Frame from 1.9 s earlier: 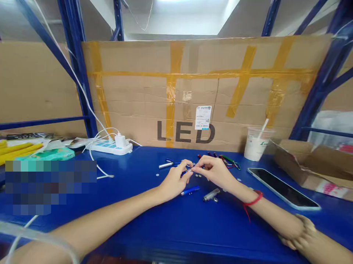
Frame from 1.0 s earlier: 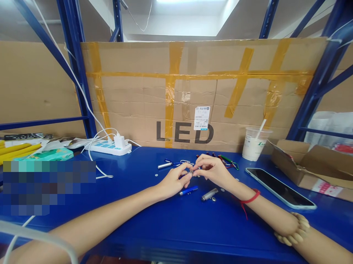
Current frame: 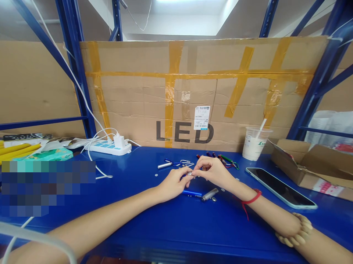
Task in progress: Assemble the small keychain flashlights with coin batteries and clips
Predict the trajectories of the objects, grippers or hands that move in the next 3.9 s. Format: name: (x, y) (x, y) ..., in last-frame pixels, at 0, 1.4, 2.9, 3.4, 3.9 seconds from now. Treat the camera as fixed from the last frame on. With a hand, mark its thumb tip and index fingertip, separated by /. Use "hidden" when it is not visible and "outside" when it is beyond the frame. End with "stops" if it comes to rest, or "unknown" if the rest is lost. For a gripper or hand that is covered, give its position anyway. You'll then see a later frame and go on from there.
left hand: (193, 174)/(194, 181) (192, 170)/(194, 167) (192, 169)/(194, 176) (191, 170)/(194, 175) (192, 168)/(192, 173)
right hand: (190, 172)/(194, 174) (192, 166)/(191, 167) stops

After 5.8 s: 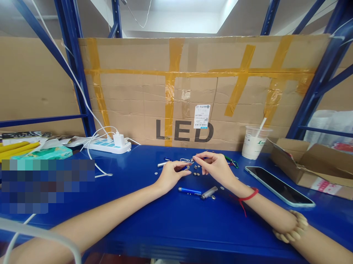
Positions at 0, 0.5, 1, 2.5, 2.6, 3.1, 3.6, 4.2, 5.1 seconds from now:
blue keychain flashlight body: (184, 168) (186, 168) (185, 171) (168, 153) (170, 152) (174, 158) (181, 167) (176, 160) (177, 163)
left hand: (192, 172)/(194, 163) (193, 171)/(195, 165) (190, 171)/(189, 182) (175, 151)/(173, 153) (176, 151)/(173, 153) (182, 157)/(178, 161) (186, 167)/(181, 168) (181, 157)/(179, 159) (181, 164)/(180, 161)
right hand: (194, 158)/(192, 160) (193, 161)/(192, 164) (191, 167)/(191, 171) (202, 165)/(206, 169) (203, 172)/(208, 175) (206, 165)/(207, 166) (206, 161)/(207, 162) (202, 163)/(203, 162) (181, 162)/(180, 158)

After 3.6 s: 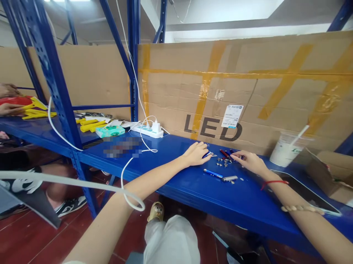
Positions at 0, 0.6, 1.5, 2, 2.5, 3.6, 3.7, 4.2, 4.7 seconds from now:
blue keychain flashlight body: (207, 155) (203, 148) (203, 151) (205, 151) (205, 149) (204, 148) (203, 148) (204, 149) (206, 149)
left hand: (212, 155)/(206, 156) (208, 147)/(206, 149) (207, 152)/(206, 150) (208, 153)/(207, 151) (209, 149)/(209, 148) (204, 149)/(206, 147) (203, 149)/(205, 148) (205, 151)/(208, 149) (206, 150)/(209, 147)
right hand: (230, 156)/(230, 157) (226, 156)/(226, 156) (208, 150)/(207, 147) (208, 150)/(207, 150) (209, 147)/(208, 147) (208, 148)/(205, 146) (208, 148)/(206, 146) (209, 146)/(207, 144) (211, 146)/(209, 151)

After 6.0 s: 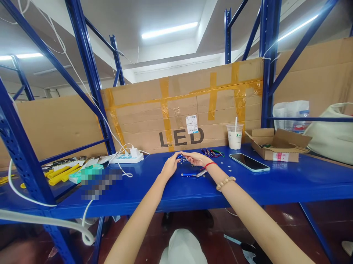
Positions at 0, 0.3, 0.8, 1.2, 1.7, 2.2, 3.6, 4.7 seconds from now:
right hand: (181, 152)/(182, 156) (180, 152)/(184, 158) (180, 156)/(180, 156) (180, 157)/(181, 158) (181, 160)/(184, 163) (179, 155)/(180, 159) stops

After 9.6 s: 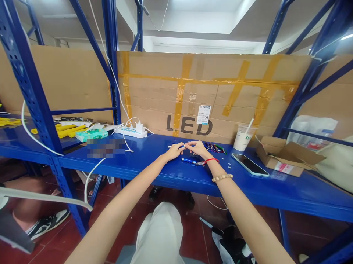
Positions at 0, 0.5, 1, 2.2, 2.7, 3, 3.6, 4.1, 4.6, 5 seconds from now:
left hand: (185, 147)/(187, 148) (185, 145)/(186, 147) (185, 145)/(185, 150) (188, 140)/(189, 143) (187, 144)/(188, 149) (187, 147)/(190, 150) (187, 147)/(190, 149) (187, 148)/(190, 150) (187, 152)/(188, 156) (187, 150)/(190, 152)
right hand: (184, 145)/(184, 146) (184, 142)/(184, 144) (186, 140)/(184, 142) (187, 143)/(189, 143) (190, 142)/(188, 142) (189, 145)/(189, 146) (188, 144)/(188, 145) (187, 147)/(189, 150) (188, 152)/(191, 158) (191, 149)/(190, 154)

